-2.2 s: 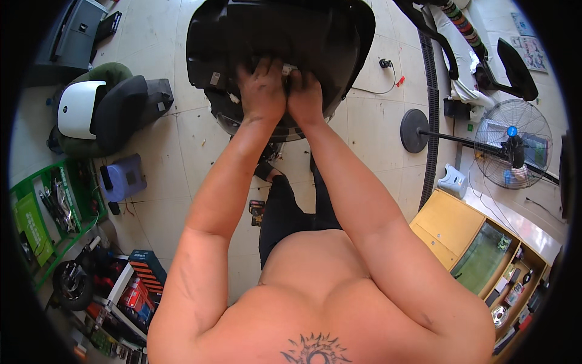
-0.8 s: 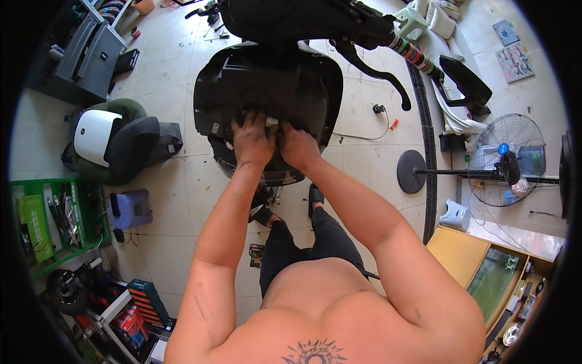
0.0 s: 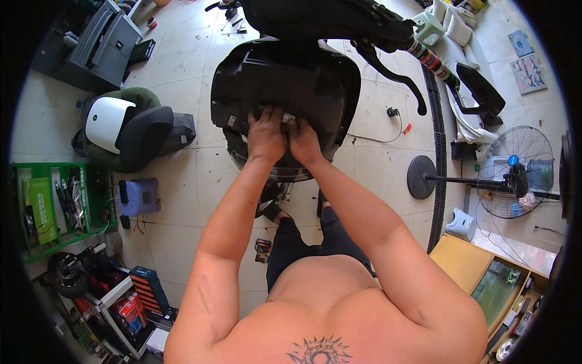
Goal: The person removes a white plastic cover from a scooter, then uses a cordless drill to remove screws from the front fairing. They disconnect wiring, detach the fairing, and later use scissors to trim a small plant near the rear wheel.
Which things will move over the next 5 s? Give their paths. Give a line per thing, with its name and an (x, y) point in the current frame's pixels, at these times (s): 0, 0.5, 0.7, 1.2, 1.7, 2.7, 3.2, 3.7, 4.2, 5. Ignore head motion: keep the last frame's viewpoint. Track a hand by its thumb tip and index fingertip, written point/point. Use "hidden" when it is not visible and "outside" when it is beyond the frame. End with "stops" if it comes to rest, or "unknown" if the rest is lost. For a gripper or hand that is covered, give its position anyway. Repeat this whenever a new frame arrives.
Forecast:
right hand: (291, 121)/(294, 123) (293, 119)/(295, 122) (292, 120)/(294, 122) (294, 121)/(295, 121) (293, 122)/(295, 118) (293, 121)/(294, 119) (292, 122)/(294, 119) (292, 123)/(294, 121) (350, 211)/(349, 211) (397, 176)/(394, 178)

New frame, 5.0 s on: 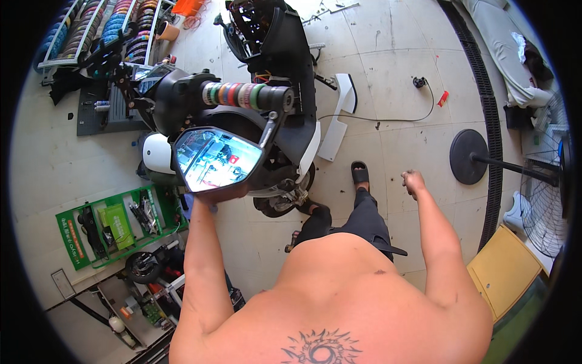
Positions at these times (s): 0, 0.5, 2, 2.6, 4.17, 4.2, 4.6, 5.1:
black plastic scooter fairing panel: (244, 127) (224, 186) (208, 195) (200, 183) hidden hidden hidden (225, 190)
left hand: (214, 174)/(200, 165) (211, 186)/(203, 178) (209, 188)/(200, 180) (201, 179)/(198, 174) unknown
right hand: (403, 175)/(404, 175) (402, 200)/(400, 202) (358, 206)/(358, 210) (333, 202)/(333, 204) (289, 206)/(287, 204) (288, 206)/(286, 204) (278, 201)/(279, 187) (274, 197)/(271, 191)

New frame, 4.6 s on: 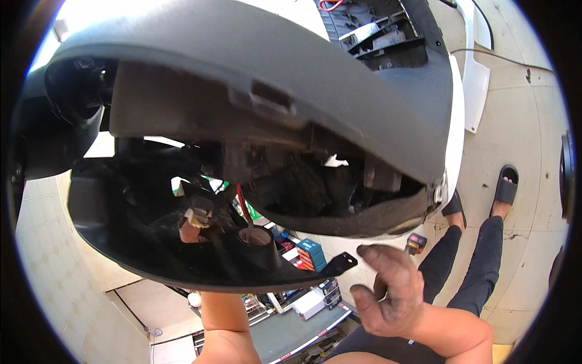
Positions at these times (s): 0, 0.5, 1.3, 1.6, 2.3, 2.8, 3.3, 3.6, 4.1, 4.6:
black plastic scooter fairing panel: hidden (192, 273) (184, 249) (183, 261) (220, 218) (226, 178) (209, 161) (199, 158) (213, 144) (221, 141)
right hand: (355, 289)/(363, 257) (349, 276)/(339, 268) (347, 286)/(334, 277) (348, 286)/(337, 278) (365, 254)/(356, 247) (400, 280)/(406, 265) (256, 230)/(262, 196) (264, 183)/(289, 148) (272, 167)/(292, 159) (289, 180)/(313, 161)

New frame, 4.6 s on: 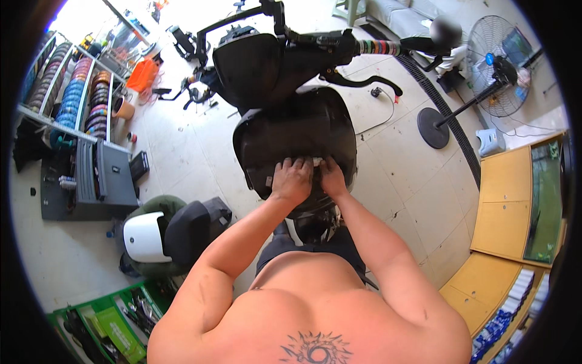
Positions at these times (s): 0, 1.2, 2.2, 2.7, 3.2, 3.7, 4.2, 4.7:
black plastic scooter fairing panel: (296, 150) (296, 165) (294, 164) (293, 166) (292, 167) (292, 167) (295, 163) (303, 160)
right hand: (322, 161)/(321, 160) (309, 174)/(311, 174) (307, 177)/(306, 182) (305, 178)/(305, 183) (305, 177)/(303, 183) (303, 178)/(301, 181) (305, 177)/(303, 180) (310, 176)/(307, 181)

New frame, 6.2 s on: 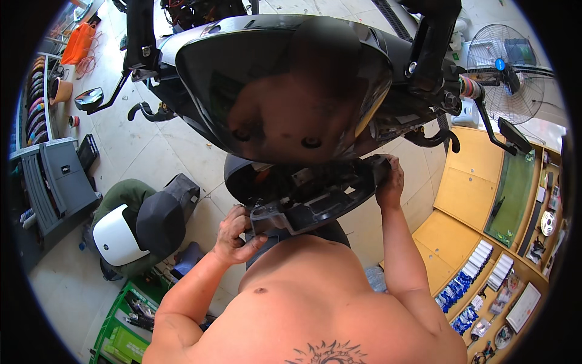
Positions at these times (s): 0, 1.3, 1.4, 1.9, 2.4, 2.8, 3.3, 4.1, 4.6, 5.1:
left hand: (265, 239)/(251, 230) (269, 226)/(257, 222) (267, 226)/(256, 222) (264, 222)/(257, 217) (266, 223)/(258, 217) (267, 225)/(254, 223) (264, 223)/(261, 216) (263, 225)/(258, 219) stops
right hand: (398, 157)/(378, 158) (398, 157)/(380, 154) (396, 157)/(378, 155) (398, 155)/(378, 153) (399, 155)/(379, 153) (399, 155)/(379, 152) (397, 156)/(378, 154) (381, 163)/(377, 157) (374, 168)/(379, 156) (382, 164)/(380, 156)

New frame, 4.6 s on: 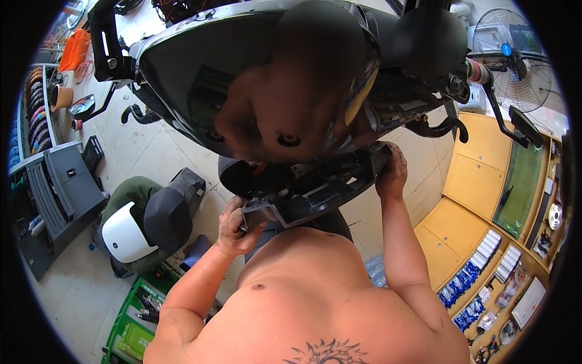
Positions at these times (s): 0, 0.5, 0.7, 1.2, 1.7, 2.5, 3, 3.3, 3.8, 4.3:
black plastic scooter fairing panel: (316, 189) (317, 189) (318, 191) (318, 190) (318, 189) (316, 189) (315, 188) (313, 186) (292, 163) (294, 151)
left hand: (261, 223)/(256, 215) (260, 220)/(256, 215) (261, 221)/(258, 215) (262, 223)/(252, 218) (259, 219)/(255, 213) (258, 221)/(255, 213) (257, 222)/(255, 213) (254, 217)/(247, 206) (232, 194)/(228, 194) (226, 176)/(224, 180)
right hand: (378, 158)/(382, 145) (386, 153)/(383, 145) (378, 156)/(385, 143) (379, 157)/(385, 141) (377, 158)/(384, 141) (395, 145)/(380, 144) (394, 145)/(381, 143) (392, 144)/(379, 141) (354, 146)/(364, 126) (351, 129)/(364, 111)

